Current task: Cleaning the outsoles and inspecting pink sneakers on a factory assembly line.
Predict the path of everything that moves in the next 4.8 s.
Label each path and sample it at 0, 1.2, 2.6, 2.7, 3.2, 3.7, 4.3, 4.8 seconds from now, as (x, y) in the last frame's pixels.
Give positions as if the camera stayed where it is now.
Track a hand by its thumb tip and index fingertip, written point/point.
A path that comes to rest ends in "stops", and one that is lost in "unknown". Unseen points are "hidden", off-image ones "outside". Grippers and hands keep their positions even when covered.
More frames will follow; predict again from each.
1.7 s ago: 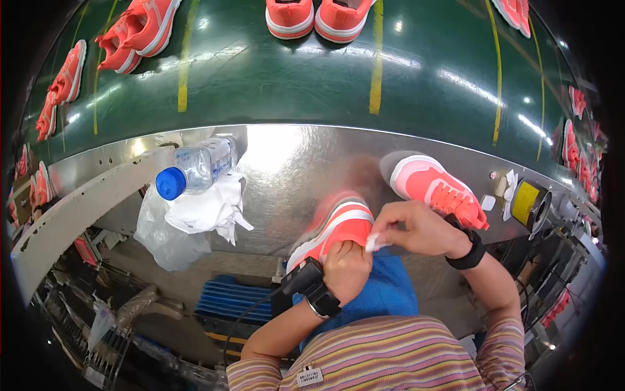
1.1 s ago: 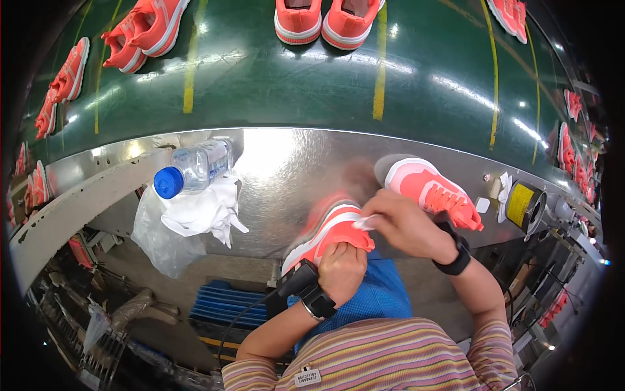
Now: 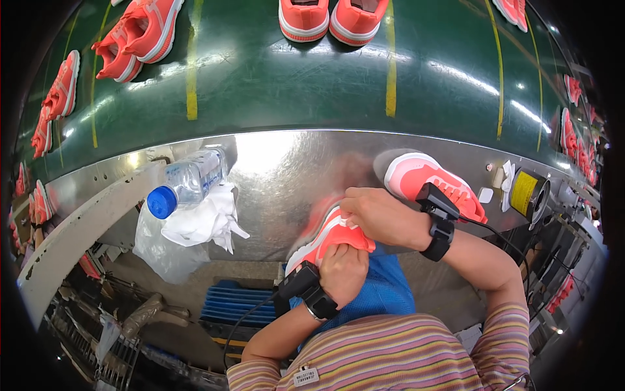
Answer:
pink sneaker with white sole: (330, 238) (333, 233) (315, 239) (314, 238) (313, 243) (309, 238) (310, 212) (339, 217)
small white wiping cloth: (349, 221) (374, 215) (337, 215) (325, 214) (313, 201) (323, 222) (397, 244) (459, 188)
left hand: (361, 253)/(359, 255) (356, 250)/(354, 252) (318, 239)/(310, 234) (317, 239)/(310, 234) (311, 231)/(303, 235) (300, 223)/(289, 231) (285, 182)/(285, 199) (338, 259)/(340, 250)
right hand: (353, 220)/(349, 215) (382, 216)/(377, 211) (349, 220)/(343, 212) (338, 220)/(334, 211) (336, 215)/(334, 214) (335, 234)/(333, 228) (404, 249)/(405, 244) (461, 198)/(465, 191)

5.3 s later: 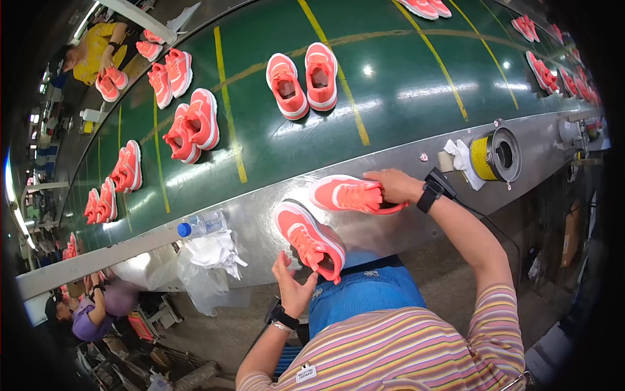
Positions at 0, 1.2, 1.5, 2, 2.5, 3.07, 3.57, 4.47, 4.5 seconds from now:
pink sneaker with white sole: (309, 239) (297, 232) (294, 234) (279, 232) (278, 231) (286, 229) (293, 228) (274, 215) (273, 215)
pink sneaker with white sole: (355, 195) (356, 219) (345, 221) (329, 218) (320, 218) (325, 216) (328, 213) (334, 200) (335, 199)
left hand: (315, 274)/(288, 253) (289, 253)/(290, 239) (284, 256)/(282, 237) (288, 259)/(249, 231) (288, 256)/(248, 234) (297, 256)/(256, 230) (273, 236)/(279, 225) (253, 217)/(273, 207) (251, 217)/(272, 206)
right hand: (380, 194)/(368, 180) (366, 241)/(358, 228) (360, 243)/(355, 223) (347, 250)/(363, 207) (337, 249)/(356, 206) (340, 244)/(358, 207) (338, 238)/(353, 202) (341, 215)/(344, 200) (341, 218)/(346, 200)

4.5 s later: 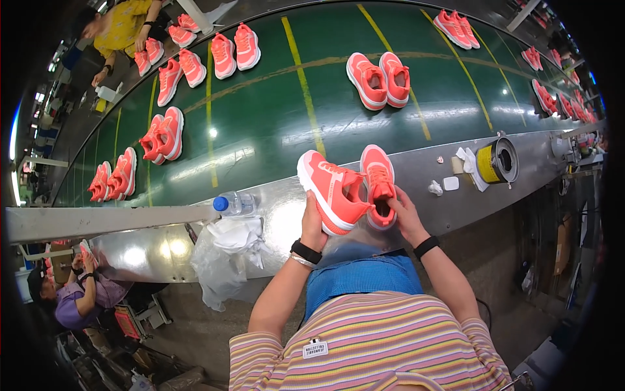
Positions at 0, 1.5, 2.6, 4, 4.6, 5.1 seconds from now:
pink sneaker with white sole: (330, 192) (339, 193) (318, 187) (444, 78) (458, 78) (458, 78)
pink sneaker with white sole: (379, 186) (369, 179) (369, 179) (476, 76) (479, 82) (479, 82)
pink sneaker with white sole: (366, 81) (366, 81) (366, 81) (366, 81) (385, 65) (307, 208)
pink sneaker with white sole: (394, 79) (394, 79) (394, 79) (394, 79) (424, 69) (343, 204)
small white wiping cloth: (435, 188) (362, 235) (341, 236) (391, 205) stops
left hand: (310, 191)/(326, 185) (325, 193)/(336, 183) (303, 201)/(317, 187) (378, 131)/(377, 107) (381, 129)/(376, 114) (320, 271)/(318, 250)
right hand: (389, 198)/(388, 187) (364, 235)/(364, 230) (347, 237)/(350, 231) (461, 102)/(463, 90) (463, 120)/(461, 109) (338, 250)/(351, 215)

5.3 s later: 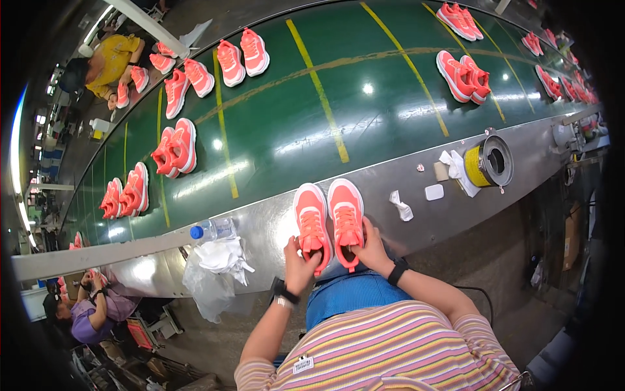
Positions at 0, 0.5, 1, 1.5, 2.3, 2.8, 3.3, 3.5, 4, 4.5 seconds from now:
pink sneaker with white sole: (312, 227) (319, 231) (316, 232) (302, 235) (290, 238) stops
pink sneaker with white sole: (346, 220) (365, 226) (366, 227) (366, 231) (354, 294) (343, 253) (345, 254) (346, 255) (347, 256) (342, 253)
small white wiping cloth: (401, 205) (401, 205) (401, 205) (401, 205) (401, 205) (392, 211) (355, 214) (352, 220) (355, 205) (368, 241)
left hand: (315, 254)/(304, 238) (312, 253)/(314, 239) (309, 252)/(311, 240) (294, 256)/(297, 247) (350, 303)/(357, 258) (342, 250)/(340, 240) (343, 252)/(339, 245) (344, 253)/(339, 246) (345, 255)/(338, 247) (342, 253)/(333, 243)
right hand: (350, 246)/(362, 219) (377, 244)/(370, 230) (377, 245)/(372, 230) (379, 243)/(373, 230) (366, 264)/(359, 263) (395, 212)/(394, 206) (358, 228)/(361, 225) (355, 229)/(359, 228) (355, 214)/(360, 215) (376, 237)/(376, 233)

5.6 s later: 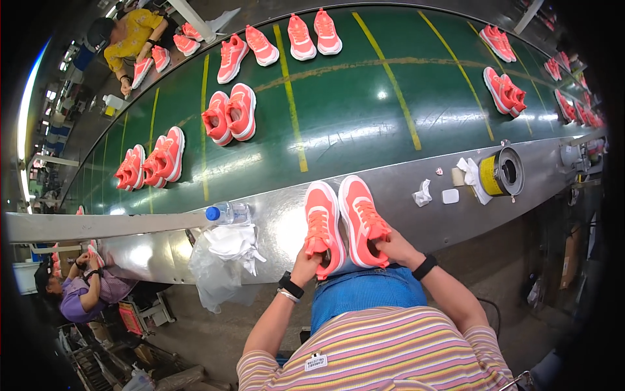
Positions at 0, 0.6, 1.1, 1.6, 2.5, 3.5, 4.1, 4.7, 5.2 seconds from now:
pink sneaker with white sole: (323, 227) (335, 220) (327, 227) (327, 240) (336, 273) (334, 275) (332, 270) (323, 277) (324, 273)
pink sneaker with white sole: (362, 221) (378, 214) (371, 217) (383, 209) stops
small white wiping cloth: (422, 194) (422, 194) (422, 194) (422, 185) (307, 241) (306, 240) (309, 225) (302, 243) (308, 225)
left hand: (318, 257)/(317, 236) (335, 252)/(307, 221) (328, 259)/(299, 231) (331, 261)/(304, 236) (336, 273)/(319, 256) (337, 279)/(318, 260) (331, 280)/(318, 260) (321, 282)/(319, 268) (319, 284)/(319, 272)
right hand: (374, 242)/(372, 216) (385, 243)/(402, 209) (387, 242)/(397, 210) (423, 193)/(424, 189) (312, 239)/(315, 238) (313, 235)/(315, 235) (317, 237)/(319, 233) (310, 245)/(316, 243) (310, 234)/(316, 232)

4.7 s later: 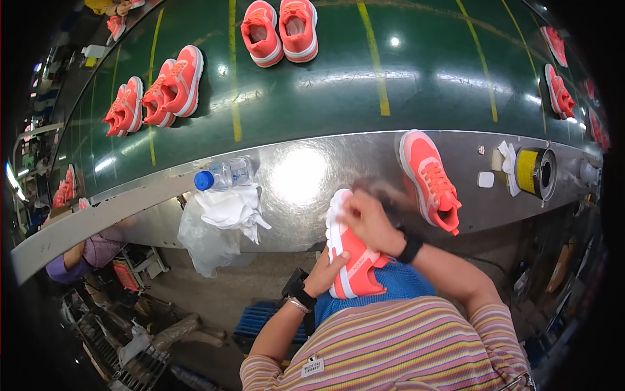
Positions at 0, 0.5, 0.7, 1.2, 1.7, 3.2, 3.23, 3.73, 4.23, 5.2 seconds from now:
pink sneaker with white sole: (352, 249) (352, 246) (351, 249) (362, 251) (356, 246) (341, 307) (342, 308) (343, 305) (358, 307) (313, 178)
small white wiping cloth: (336, 210) (344, 188) (331, 223) (341, 225) (364, 187) (398, 285) (405, 284) (406, 278) (406, 263) (365, 248)
left hand: (348, 254)/(344, 235) (346, 256)/(343, 240) (347, 257)/(341, 238) (366, 256)/(343, 229) (351, 254)/(342, 233) (347, 299)/(341, 300) (346, 300)/(341, 300) (350, 302)/(341, 300) (368, 292)/(358, 298) (288, 174)/(316, 160)
right hand: (341, 211)/(349, 209) (343, 197)/(350, 195) (342, 225)/(349, 223) (345, 225)/(346, 221) (365, 189)/(362, 184) (397, 283)/(393, 278) (402, 282)/(398, 277) (401, 279)/(401, 272) (411, 254)/(407, 253) (374, 242)/(369, 239)

